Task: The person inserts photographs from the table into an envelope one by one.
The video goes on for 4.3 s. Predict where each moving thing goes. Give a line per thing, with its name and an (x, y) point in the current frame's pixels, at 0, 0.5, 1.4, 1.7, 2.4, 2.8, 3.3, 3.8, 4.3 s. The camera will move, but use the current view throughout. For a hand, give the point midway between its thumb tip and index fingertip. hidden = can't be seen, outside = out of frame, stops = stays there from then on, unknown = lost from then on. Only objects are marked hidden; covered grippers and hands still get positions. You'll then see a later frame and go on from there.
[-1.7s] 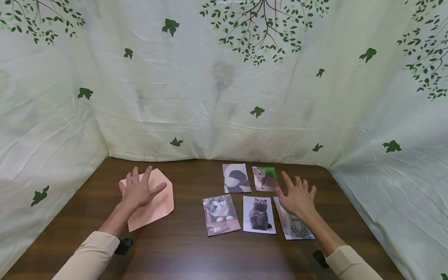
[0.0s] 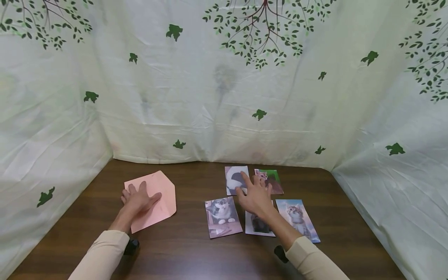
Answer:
pink envelope: (151, 202) (149, 203) (156, 205) (164, 204) (179, 203) stops
left hand: (147, 189) (144, 192) (154, 190) (162, 190) (177, 189) stops
right hand: (233, 180) (236, 180) (245, 177) (251, 176) (278, 178) (293, 189) (301, 199) (301, 203) (300, 205)

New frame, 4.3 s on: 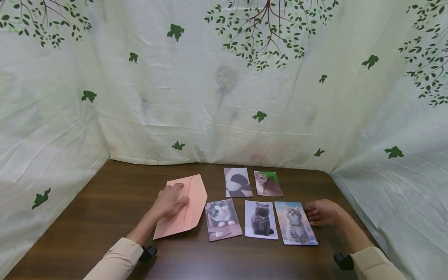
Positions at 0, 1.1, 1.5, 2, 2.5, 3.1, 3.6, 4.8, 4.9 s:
kitten photo with pastel blue background: (295, 222) (292, 225) (290, 225) (290, 223) (290, 222) (296, 213) (285, 198) (241, 184) (239, 184)
right hand: (300, 207) (298, 208) (297, 207) (295, 210) (294, 210) (299, 202) (289, 189) (248, 174) (246, 174)

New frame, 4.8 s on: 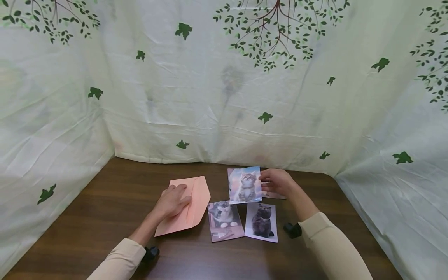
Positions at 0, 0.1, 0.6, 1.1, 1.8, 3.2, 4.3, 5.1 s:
kitten photo with pastel blue background: (245, 185) (243, 185) (230, 185) (217, 190) (204, 196) (196, 198) (191, 201) (190, 200)
right hand: (252, 175) (250, 175) (236, 176) (223, 179) (211, 185) (196, 189) (188, 191) (186, 190)

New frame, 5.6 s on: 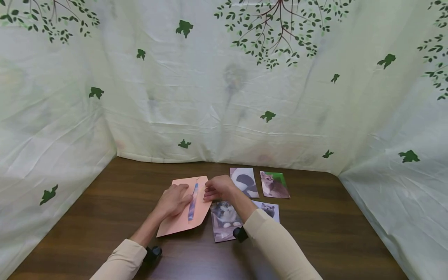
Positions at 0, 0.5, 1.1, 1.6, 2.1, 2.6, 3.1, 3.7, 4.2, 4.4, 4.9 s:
right hand: (199, 185) (223, 176) (256, 168) (278, 175) (287, 182) (288, 184) (289, 185) (286, 185) (283, 184) stops

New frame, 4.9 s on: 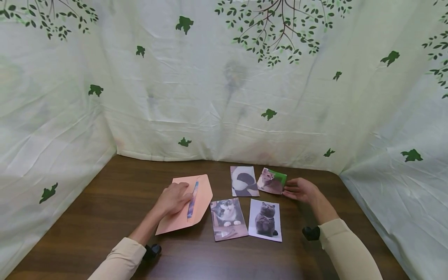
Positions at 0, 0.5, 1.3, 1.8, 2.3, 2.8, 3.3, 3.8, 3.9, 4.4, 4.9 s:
tabby cat photo with green background: (272, 181) (271, 180) (270, 180) (270, 180) (271, 179) (276, 177) (279, 177) (277, 179) (275, 179) (254, 183) (237, 185)
right hand: (281, 182) (276, 181) (272, 181) (272, 181) (276, 181) (281, 179) (285, 177) (283, 180) (280, 180) (260, 183) (244, 183)

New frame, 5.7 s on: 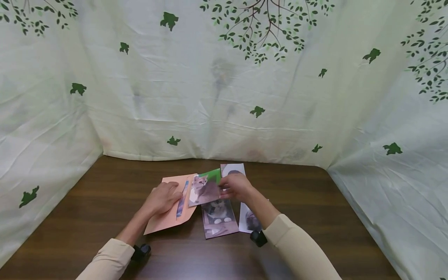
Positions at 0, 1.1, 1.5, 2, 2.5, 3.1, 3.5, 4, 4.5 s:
tabby cat photo with green background: (205, 187) (198, 192) (198, 193) (197, 193) (194, 194) (189, 194) stops
right hand: (212, 184) (206, 186) (205, 187) (204, 187) (199, 187) (191, 189) (191, 190) (187, 190) (185, 191)

